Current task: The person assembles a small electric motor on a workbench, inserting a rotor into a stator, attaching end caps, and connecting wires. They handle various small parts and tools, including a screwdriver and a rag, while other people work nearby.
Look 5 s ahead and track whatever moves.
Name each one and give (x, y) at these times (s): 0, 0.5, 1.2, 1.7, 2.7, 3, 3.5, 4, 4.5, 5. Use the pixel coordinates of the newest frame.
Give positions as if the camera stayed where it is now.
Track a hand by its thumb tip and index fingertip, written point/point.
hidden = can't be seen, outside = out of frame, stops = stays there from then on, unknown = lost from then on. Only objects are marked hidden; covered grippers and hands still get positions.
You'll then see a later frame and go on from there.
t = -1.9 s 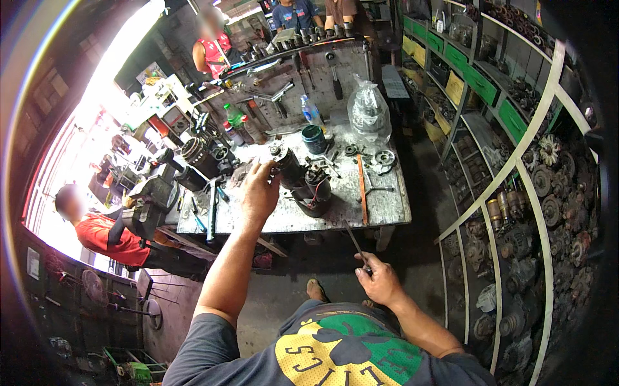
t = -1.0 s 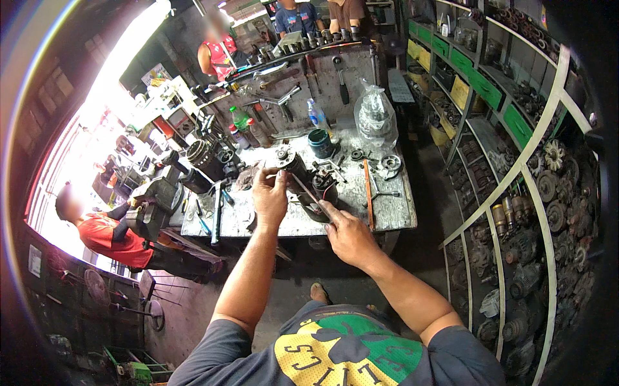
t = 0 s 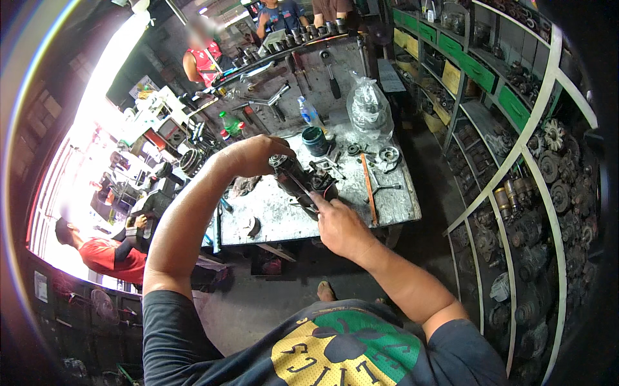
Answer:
long screwdriver with red handle: (308, 192) (311, 194) (302, 192) (294, 195) (297, 198) (295, 198) (294, 206) (295, 202) (311, 233) (337, 145)
left hand: (273, 171)/(295, 156) (275, 177)/(294, 157) (271, 176)/(294, 155) (272, 176)/(292, 149) (283, 178)/(277, 178) (285, 178)/(278, 177) (287, 175)/(266, 152) (281, 179)/(279, 151) (289, 178)/(278, 147) (295, 181)/(270, 149)
right hand: (321, 216)/(315, 194) (326, 223)/(322, 199) (307, 212)/(310, 197) (296, 207)/(296, 208) (298, 210)/(297, 209) (297, 211)/(296, 210) (295, 213)/(296, 210) (296, 211)/(296, 207) (317, 250)/(323, 249) (330, 174)/(330, 164)

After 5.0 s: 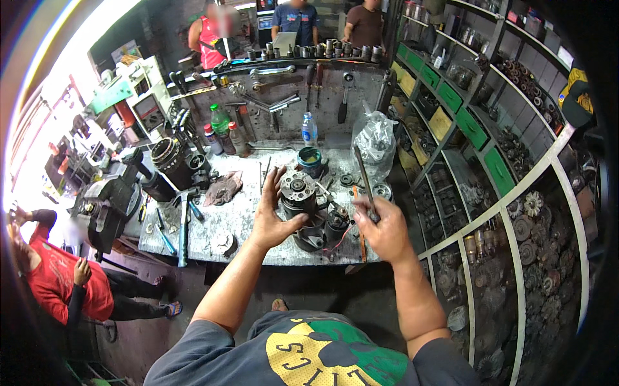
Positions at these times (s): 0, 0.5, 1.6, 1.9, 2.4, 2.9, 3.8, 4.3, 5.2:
long screwdriver with red handle: (368, 187) (307, 171) (300, 175) (302, 175) (302, 175) (301, 173) (300, 164) (311, 165) hidden
left hand: (307, 214)/(283, 170) (306, 207)/(285, 183) (305, 205)/(282, 183) (306, 205)/(282, 182) (306, 206)/(283, 182) (308, 205)/(283, 180) (307, 204)/(285, 177) (309, 210)/(279, 177) (315, 224)/(293, 195)
right hand: (354, 216)/(354, 204) (311, 201)/(305, 179) (306, 202)/(300, 177) (306, 203)/(301, 178) (306, 203)/(303, 178) (306, 201)/(302, 176) (309, 200)/(305, 178) (323, 192)/(321, 170) (339, 232)/(343, 227)

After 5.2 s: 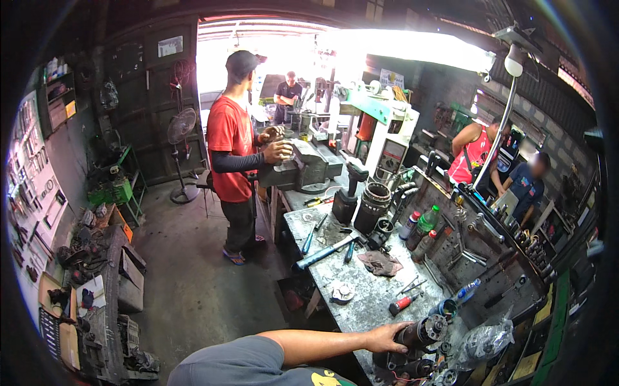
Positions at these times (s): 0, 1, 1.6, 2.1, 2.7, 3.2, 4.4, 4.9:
black starter motor assembly: (416, 345) (403, 340) (396, 336) (398, 343) (392, 342) (389, 340) (429, 343) (428, 344)
long screwdriver with red handle: hidden hidden hidden hidden (402, 366) (407, 366) outside outside
left hand: (403, 351)/(415, 321) (391, 350)/(406, 332) (385, 349)/(400, 328) (394, 353)/(400, 326) (387, 338)/(388, 310) (381, 351)/(391, 319) (410, 344)/(421, 330) (413, 347)/(415, 340)
right hand: (404, 372)/(408, 372) (393, 370)/(400, 368) (388, 369)/(404, 362) (392, 373)/(404, 365) (383, 378)/(400, 362) (385, 378)/(399, 362) outside outside

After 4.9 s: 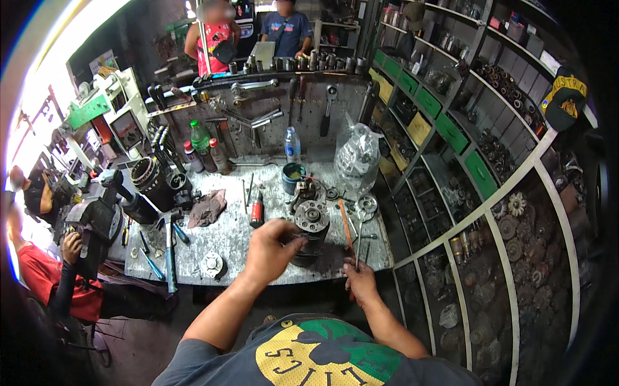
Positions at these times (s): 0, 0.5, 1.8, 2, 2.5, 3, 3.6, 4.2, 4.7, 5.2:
long screwdriver with red handle: (358, 257) (331, 245) (349, 237) (347, 234) (322, 236) (316, 235) stops
left hand: (302, 238)/(295, 233) (315, 250)/(296, 206) (305, 176)/(316, 190) (304, 173)/(314, 190) (322, 187)/(316, 191) (310, 238)/(302, 228) (314, 226)/(310, 232) (312, 222)/(307, 228) (316, 220)/(308, 230) (318, 220)/(307, 236)
right hand: (344, 265)/(343, 261) (316, 247)/(320, 243) (369, 257)/(354, 236) (363, 254)/(350, 234) (324, 252)/(327, 231) (318, 251)/(322, 231) (318, 253)/(319, 235) stops

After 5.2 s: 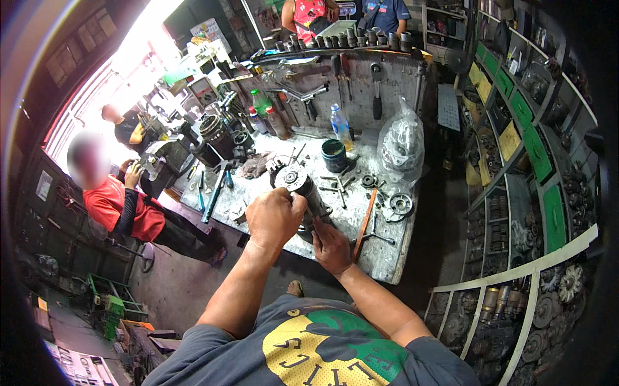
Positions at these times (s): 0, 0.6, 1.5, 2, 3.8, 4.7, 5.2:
long screwdriver with red handle: (311, 216) (312, 218) (321, 223) (366, 238) (320, 165) (316, 175) (324, 170)
left hand: (296, 195)/(286, 207) (300, 194)/(296, 163) (295, 197)/(303, 166) (317, 198)/(284, 156) (300, 202)/(295, 158) (313, 203)/(294, 163) (314, 204)/(295, 163)
right hand: (315, 234)/(313, 215) (314, 232)/(313, 214) (327, 246)/(324, 224) (353, 251)/(353, 240) (315, 196)/(302, 173) stops

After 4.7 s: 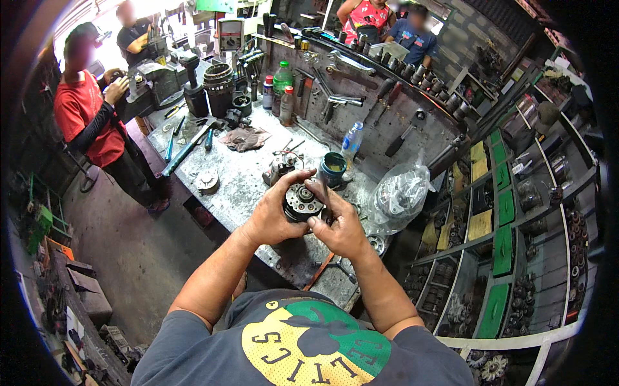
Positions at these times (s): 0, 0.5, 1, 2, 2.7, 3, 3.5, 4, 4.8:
long screwdriver with red handle: (326, 196) (336, 194) (343, 202) (336, 205) (332, 203) (328, 206) (332, 199) (326, 213) (327, 212)
left hand: (308, 222)/(307, 171) (309, 224)/(308, 171) (306, 228)/(292, 165) (313, 226)/(299, 170) (293, 221)/(292, 183) (293, 221)/(290, 180) (308, 234)/(302, 182) (293, 221)/(299, 186) (303, 240)/(300, 187)
right hand: (310, 220)/(310, 181) (309, 215)/(312, 183) (314, 221)/(324, 182) (301, 217)/(316, 182) (299, 221)/(312, 188) (297, 221)/(312, 187) (300, 224)/(312, 187) (298, 231)/(313, 187) (303, 227)/(315, 184)

